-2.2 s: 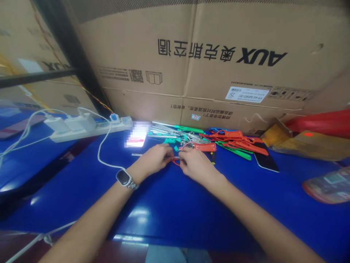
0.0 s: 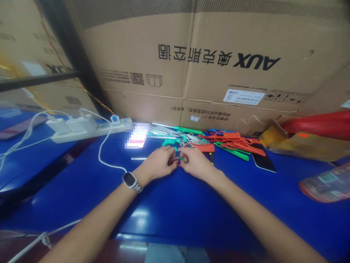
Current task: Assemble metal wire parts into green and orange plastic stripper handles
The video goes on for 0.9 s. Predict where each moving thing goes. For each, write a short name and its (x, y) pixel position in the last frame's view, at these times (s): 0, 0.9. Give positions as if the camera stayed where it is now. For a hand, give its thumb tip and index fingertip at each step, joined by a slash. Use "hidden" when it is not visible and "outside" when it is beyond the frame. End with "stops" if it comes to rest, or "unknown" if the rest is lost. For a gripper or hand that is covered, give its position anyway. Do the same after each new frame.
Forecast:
left hand: (175, 162)/(173, 161) (177, 157)/(179, 155)
right hand: (183, 161)/(181, 161) (183, 159)/(181, 153)

